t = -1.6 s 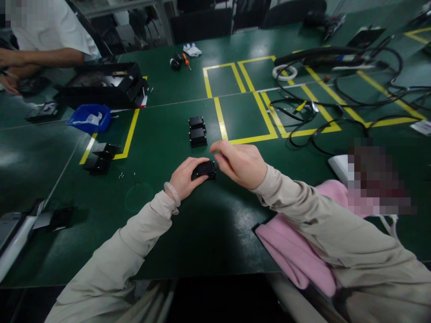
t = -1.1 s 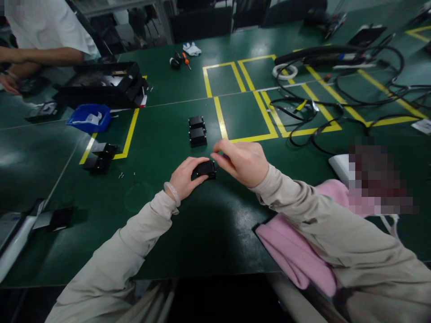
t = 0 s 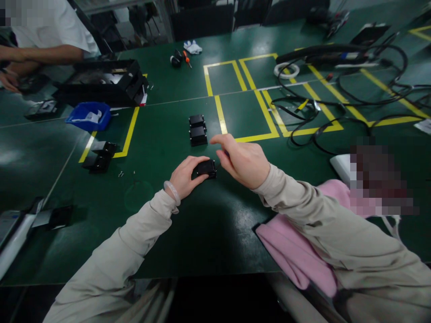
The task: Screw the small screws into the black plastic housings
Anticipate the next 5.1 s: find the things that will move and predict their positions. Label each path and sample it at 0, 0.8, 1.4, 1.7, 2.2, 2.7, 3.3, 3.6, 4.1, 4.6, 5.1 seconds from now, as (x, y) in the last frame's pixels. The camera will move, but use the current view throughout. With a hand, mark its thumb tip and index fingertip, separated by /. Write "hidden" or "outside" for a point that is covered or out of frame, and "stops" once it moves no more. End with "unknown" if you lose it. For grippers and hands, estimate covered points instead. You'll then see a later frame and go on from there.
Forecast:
right hand: (218, 150)/(211, 144) (215, 151)/(216, 150) (218, 150)/(212, 148) (215, 154)/(213, 152) (213, 156)/(209, 155) (215, 153)/(213, 151) stops

